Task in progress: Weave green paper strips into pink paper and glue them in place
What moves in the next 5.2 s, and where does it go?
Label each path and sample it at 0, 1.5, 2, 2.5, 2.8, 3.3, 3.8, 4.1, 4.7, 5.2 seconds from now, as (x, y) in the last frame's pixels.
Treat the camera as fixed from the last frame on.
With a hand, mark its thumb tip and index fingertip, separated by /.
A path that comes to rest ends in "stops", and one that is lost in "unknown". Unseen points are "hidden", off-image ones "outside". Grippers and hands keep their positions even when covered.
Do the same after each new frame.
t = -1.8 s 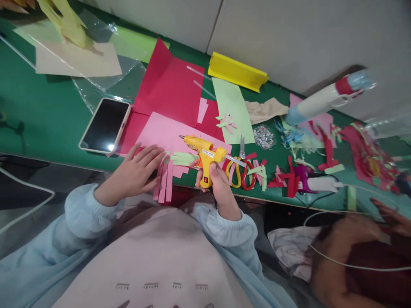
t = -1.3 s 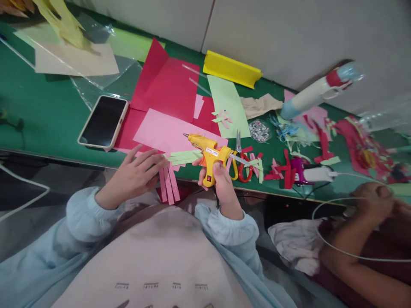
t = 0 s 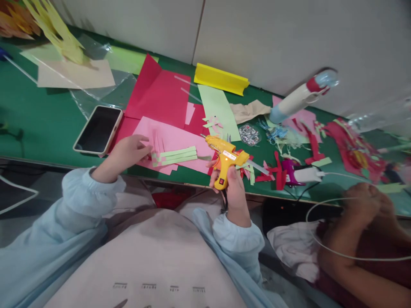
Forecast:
yellow hot glue gun: (225, 157) (186, 153) (188, 156) (188, 156) (187, 155) (185, 152) (190, 151) (192, 151) (190, 154) (182, 156)
left hand: (153, 148)/(151, 144) (150, 164)/(154, 161) (153, 167)/(157, 165) (155, 173)/(162, 169) (154, 172)/(163, 167) (154, 167)/(162, 164) (163, 146)/(158, 148) (161, 146)/(158, 149) (154, 147)/(152, 150) (154, 150)/(150, 154)
right hand: (230, 165)/(211, 167) (187, 156)/(183, 162) (189, 160)/(183, 165) (190, 159)/(183, 165) (188, 159)/(181, 164) (187, 155)/(179, 162) (193, 153)/(181, 161) (195, 154)/(182, 162) (193, 156)/(182, 163) (186, 159)/(180, 172)

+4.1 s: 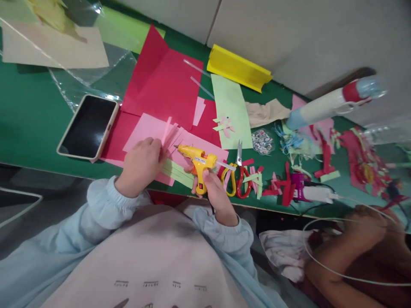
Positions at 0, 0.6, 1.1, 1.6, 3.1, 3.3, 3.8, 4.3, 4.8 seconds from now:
yellow hot glue gun: (199, 161) (197, 165) (188, 168) (182, 168) stops
woven green and pink paper strips: (168, 163) (165, 163) (163, 165) stops
left hand: (163, 150)/(160, 153) (155, 153)/(153, 155) (155, 156)/(151, 158) (154, 161)/(154, 161) stops
right hand: (203, 168)/(187, 171) (202, 172)/(186, 173) (194, 175)/(184, 184) (187, 175)/(185, 189) (185, 175)/(189, 193) (188, 176)/(191, 194) (186, 175)/(189, 193) (187, 174)/(188, 190) (187, 173)/(187, 190)

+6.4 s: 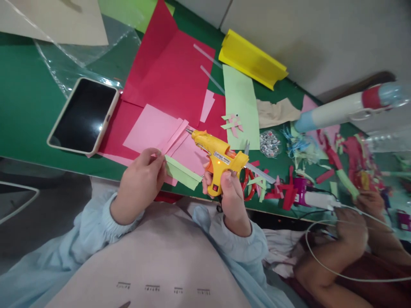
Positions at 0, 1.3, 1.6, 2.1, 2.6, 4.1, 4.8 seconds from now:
yellow hot glue gun: (219, 155) (216, 161) (215, 163) (215, 163) (217, 166) (217, 187) (218, 188)
left hand: (164, 163)/(165, 158) (161, 163)/(158, 161) (160, 169)/(161, 167) (161, 170)/(160, 167) (165, 172)/(163, 171) (165, 206)/(161, 209) (157, 200)/(162, 186)
right hand: (222, 168)/(203, 174) (221, 174)/(201, 175) (219, 176)/(200, 175) (220, 176)/(200, 175) (222, 180)/(202, 177) (224, 201)/(204, 196) (223, 202)/(204, 196)

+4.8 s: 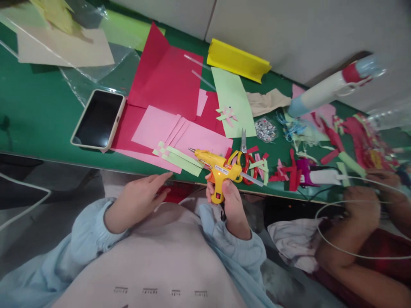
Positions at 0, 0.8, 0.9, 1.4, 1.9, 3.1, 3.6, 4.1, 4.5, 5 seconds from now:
yellow hot glue gun: (219, 169) (220, 165) (221, 163) (218, 155) (218, 154) (219, 151) (207, 136) (197, 123) (202, 130) (200, 127)
woven green and pink paper strips: (168, 153) (168, 153) (168, 153) (178, 157) (178, 157) (174, 154) stops
left hand: (165, 189)/(168, 177) (187, 181)/(177, 185) (187, 180)/(180, 183) (174, 157)/(177, 149) (173, 158)/(181, 147) (168, 152)/(172, 143) (162, 162)/(171, 156) (160, 163)/(172, 159) (160, 164)/(173, 159) (164, 164)/(171, 155)
right hand: (224, 179)/(207, 180) (228, 176)/(210, 179) (229, 174)/(211, 177) (222, 164)/(208, 169) (222, 162)/(208, 167) (226, 159)/(207, 165) unknown

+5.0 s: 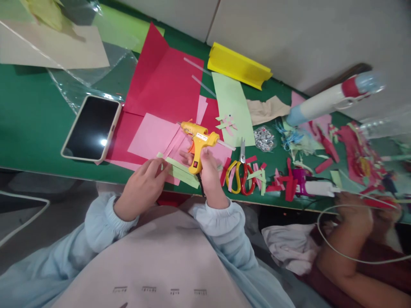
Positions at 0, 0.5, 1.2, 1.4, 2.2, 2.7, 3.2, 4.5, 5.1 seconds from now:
yellow hot glue gun: (200, 140) (195, 139) (204, 145) (205, 151) (214, 161) (215, 167) (217, 169) (229, 175) (191, 184)
left hand: (162, 175)/(169, 165) (162, 176)/(170, 166) (154, 177)/(165, 171) (157, 179)/(168, 170) (159, 175)/(167, 164) (166, 171)/(169, 168) (168, 172)/(169, 167) (168, 166)/(164, 165) (164, 160)/(160, 162)
right hand: (205, 145)/(191, 156) (200, 145)/(188, 161) (210, 153)/(194, 159) (209, 157)/(199, 170) (218, 170)/(207, 184) (222, 178)/(209, 190) (224, 181)/(209, 188) (234, 188)/(216, 195) (196, 195)/(185, 202)

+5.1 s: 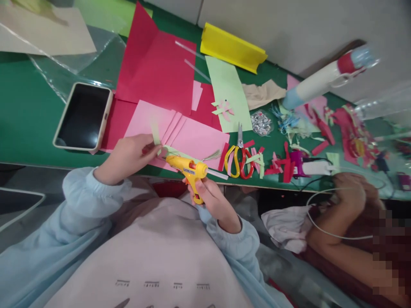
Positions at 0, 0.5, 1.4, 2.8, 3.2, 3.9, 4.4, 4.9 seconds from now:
yellow hot glue gun: (189, 169) (186, 168) (186, 169) (186, 169) (186, 169) (184, 168) (193, 169) (221, 172)
left hand: (161, 147)/(157, 150) (160, 148)/(157, 151) (159, 147)/(159, 151) (159, 148)/(157, 151) (158, 148)/(157, 151) (158, 148)/(157, 151) (157, 148)/(159, 151) (162, 156)/(160, 154)
right hand: (195, 179)/(185, 188) (191, 176)/(190, 191) (191, 178)/(193, 194) (190, 176)/(184, 186) (190, 176)/(184, 186) (191, 176)/(185, 186) (199, 174)/(190, 185) (233, 183)/(208, 188)

